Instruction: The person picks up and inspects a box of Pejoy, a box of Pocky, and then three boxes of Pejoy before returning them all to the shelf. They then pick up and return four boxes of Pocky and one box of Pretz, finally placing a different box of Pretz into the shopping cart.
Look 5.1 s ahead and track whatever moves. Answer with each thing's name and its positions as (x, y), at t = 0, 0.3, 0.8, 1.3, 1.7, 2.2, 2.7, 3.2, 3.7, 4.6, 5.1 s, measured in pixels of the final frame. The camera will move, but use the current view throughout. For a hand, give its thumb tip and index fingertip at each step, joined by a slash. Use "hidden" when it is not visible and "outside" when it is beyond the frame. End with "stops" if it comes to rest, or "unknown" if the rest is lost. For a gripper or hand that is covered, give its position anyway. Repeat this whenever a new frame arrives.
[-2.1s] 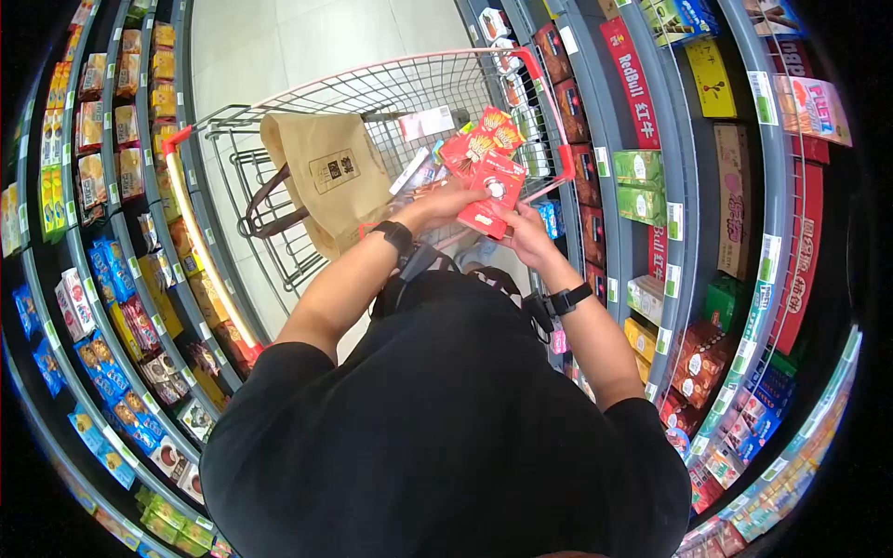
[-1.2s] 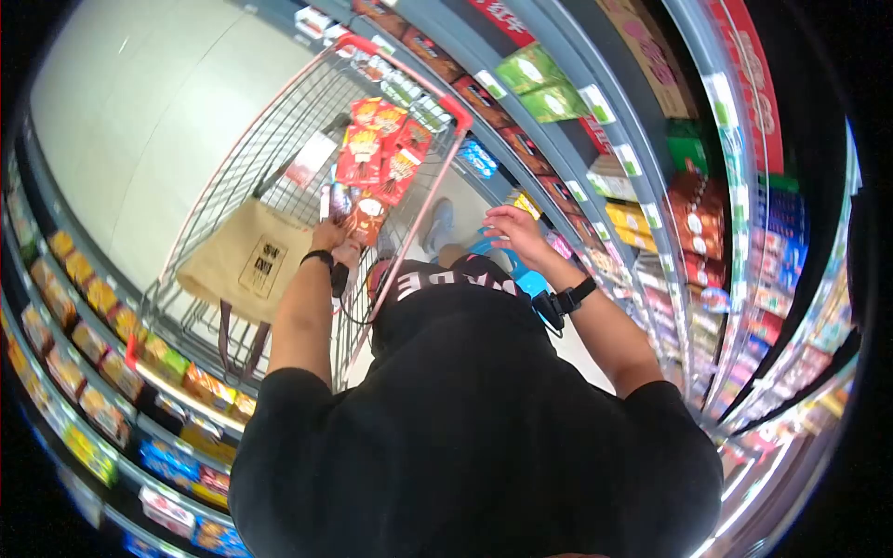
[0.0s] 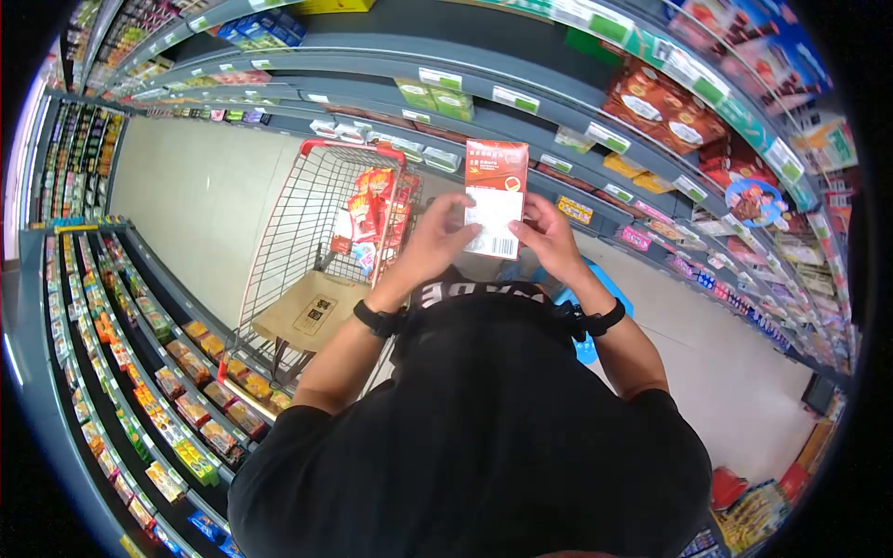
brown Pejoy box: (494, 198) (524, 198) (544, 212) (528, 211) (538, 222) (542, 206) (527, 160) (519, 130) (513, 90) (517, 51) (520, 49)
left hand: (477, 229)/(470, 206) (535, 211)/(520, 189) (541, 221)/(542, 196) (508, 222)/(501, 178) (513, 210)/(518, 197) (518, 191)/(523, 183) (506, 144)/(513, 137) (496, 118)/(509, 109) (486, 66)/(502, 66) (495, 36)/(498, 28) (488, 64)/(490, 35)
right hand: (510, 227)/(509, 199) (535, 252)/(537, 210) (564, 245)/(577, 202) (551, 233)/(558, 192) (568, 221)/(559, 203) (574, 203)/(563, 192) (554, 164)/(554, 155) (544, 137)/(549, 128) (546, 91)/(545, 92) (538, 61)/(552, 44) (534, 81)/(553, 56)

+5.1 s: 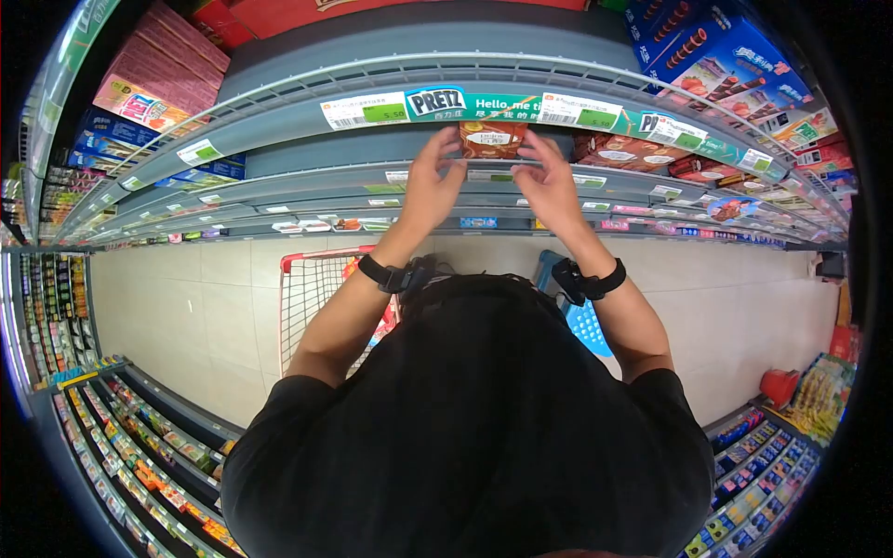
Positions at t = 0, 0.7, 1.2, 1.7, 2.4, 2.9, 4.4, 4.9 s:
red Pocky box: hidden hidden hidden (371, 328) (348, 322) (339, 344) (398, 280) (395, 268)
left hand: (463, 163)/(454, 127) (476, 192)/(461, 154) (453, 310)/(450, 297) (386, 367)/(390, 359) (362, 335)/(358, 329) (347, 356)/(343, 347) (376, 263)/(395, 253) (375, 255)/(388, 238)
right hand: (514, 168)/(523, 131) (555, 221)/(557, 181) (518, 306)/(506, 290) (420, 360)/(411, 347) (365, 322)/(366, 325) (360, 343)/(355, 325) (409, 258)/(399, 258) (404, 250)/(395, 248)

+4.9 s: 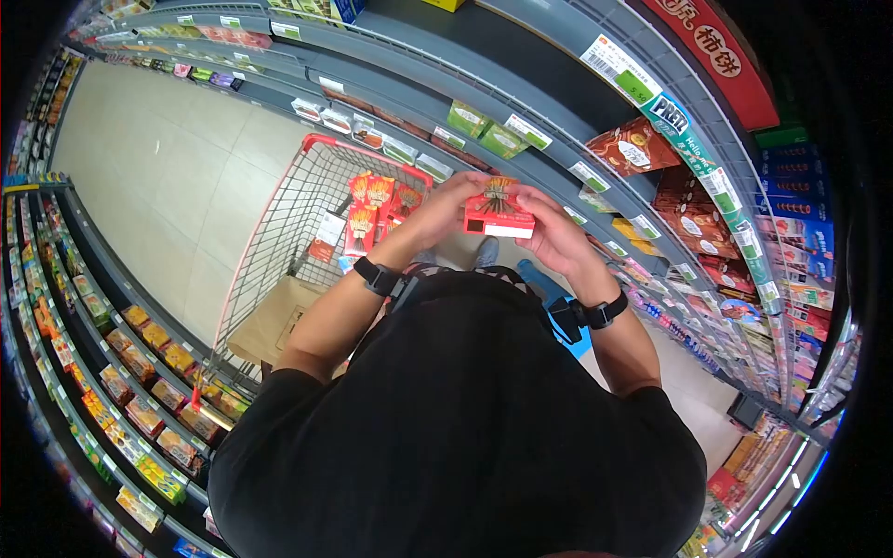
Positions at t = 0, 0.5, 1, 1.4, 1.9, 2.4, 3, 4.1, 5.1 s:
brown Pejoy box: (632, 148) (632, 148) (632, 148) (632, 148) (632, 148) (632, 148) (632, 148) (632, 148) (641, 211)
red Pocky box: (500, 208) (508, 154) (561, 82) (558, 84) stops
brown Pejoy box: (382, 276) (382, 276) (382, 276) (382, 276) (382, 276) hidden hidden (370, 285) (434, 266)
left hand: (478, 183)/(489, 175) (486, 167)/(478, 124) (523, 96)/(530, 54) (524, 111)/(528, 61) (516, 117)/(524, 68) (497, 137)/(492, 92) (392, 282)/(394, 287) (369, 295)/(364, 293) (409, 303)/(399, 280)
right hand: (525, 196)/(508, 189) (532, 193)/(546, 154) (555, 147)/(586, 103) (556, 137)/(586, 101) (551, 145)/(581, 108) (557, 184)/(557, 157) (464, 278)/(465, 278) (425, 256)/(421, 250) (634, 223)/(645, 209)

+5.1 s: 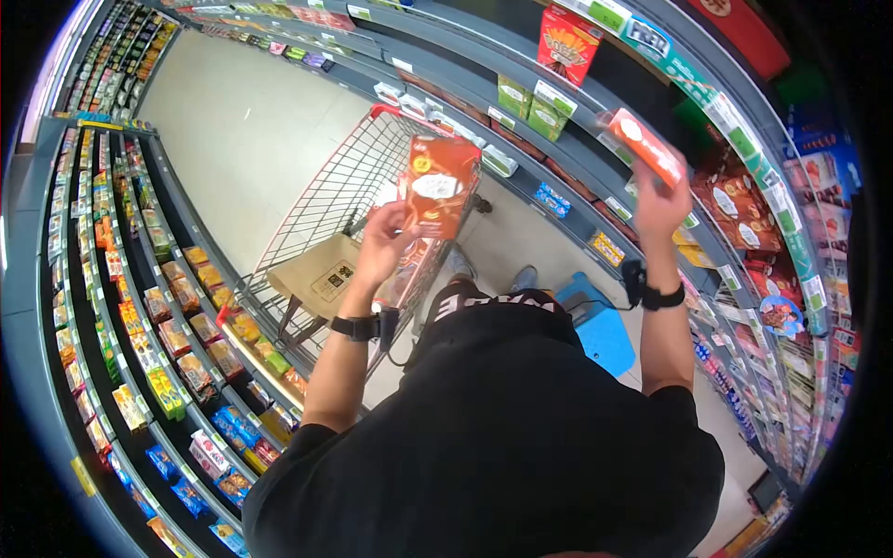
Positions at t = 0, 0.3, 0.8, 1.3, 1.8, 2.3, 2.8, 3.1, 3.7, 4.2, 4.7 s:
brown Pejoy box: (645, 148) (619, 228) (649, 309) (631, 301) (610, 261) (606, 259) (616, 247) (615, 229) (646, 158) (655, 111) (653, 110)
brown Pejoy box: (438, 187) (591, 224) (665, 334) (643, 325) (617, 307) (609, 304) (618, 286) (616, 250) (678, 133) hidden hidden
left hand: (417, 229)/(413, 206) (545, 265)/(543, 232) (663, 301)/(666, 239) (643, 270)/(644, 231) (578, 201)/(611, 213) (571, 201)/(606, 213) (586, 187)/(618, 204) (590, 164)/(618, 185) (614, 149)/(629, 111) (634, 108)/(637, 87) (625, 111)/(625, 83)
right hand: (640, 163)/(651, 148) (628, 240)/(626, 215) (665, 292)/(636, 273) (638, 289)/(609, 271) (634, 274)/(607, 268) (627, 270)/(600, 264) (636, 260)/(610, 252) (642, 245)/(620, 228) (658, 181)/(678, 149) (663, 137)/(678, 114) (661, 141)/(678, 119)

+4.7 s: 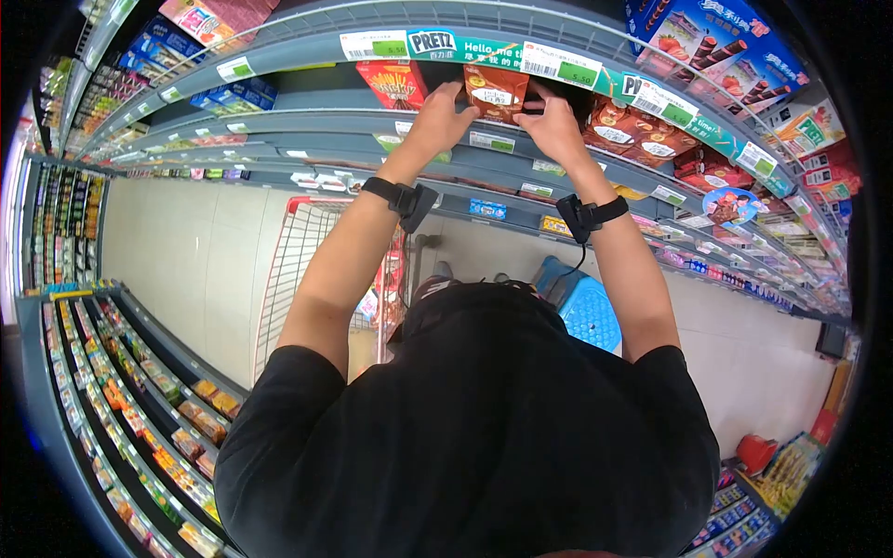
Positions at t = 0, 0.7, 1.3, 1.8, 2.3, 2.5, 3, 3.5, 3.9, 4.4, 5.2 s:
red Pocky box: (392, 84) (392, 84) (392, 84) (392, 84) (369, 103) (333, 211) (355, 228) (324, 225) (324, 220) (324, 219) (318, 224)
red Pocky box: hidden hidden (386, 272) (384, 279) (320, 278) (311, 235) (339, 248) (319, 246) (321, 244) (322, 243) (318, 250)
left hand: (473, 109)/(463, 83) (356, 305)/(360, 299) (381, 283)/(379, 281) (377, 289)/(376, 291) (319, 314)/(317, 306) (311, 282)/(309, 272) (300, 250)/(310, 218) (282, 208)/(314, 193) (290, 205)/(321, 188) (292, 205)/(319, 192) (288, 210)/(314, 196)
right hand: (519, 116)/(528, 84) (403, 266)/(396, 267) (367, 233)/(357, 221) (373, 101)/(362, 58) (367, 116)/(370, 98) (341, 201)/(338, 182) (362, 200)/(349, 218) (329, 215)/(313, 248) (326, 211)/(315, 239) (326, 211)/(317, 237) (319, 216)/(305, 239)

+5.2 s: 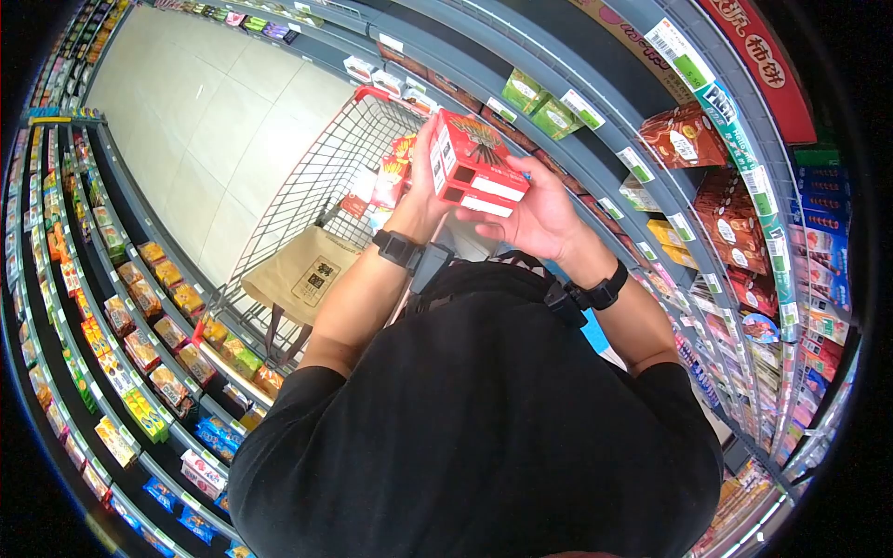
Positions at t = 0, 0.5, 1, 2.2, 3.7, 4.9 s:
red Pocky box: (481, 155) (462, 152) (454, 152) (463, 163) (446, 165) (589, 54)
red Pocky box: (465, 184) (466, 209) (469, 214) (426, 175) (445, 218) hidden
right hand: (513, 156)/(471, 169) (509, 160)/(472, 166) (508, 161)/(469, 175) (487, 180)/(471, 161) (478, 169)/(456, 176) (605, 85)/(625, 65)

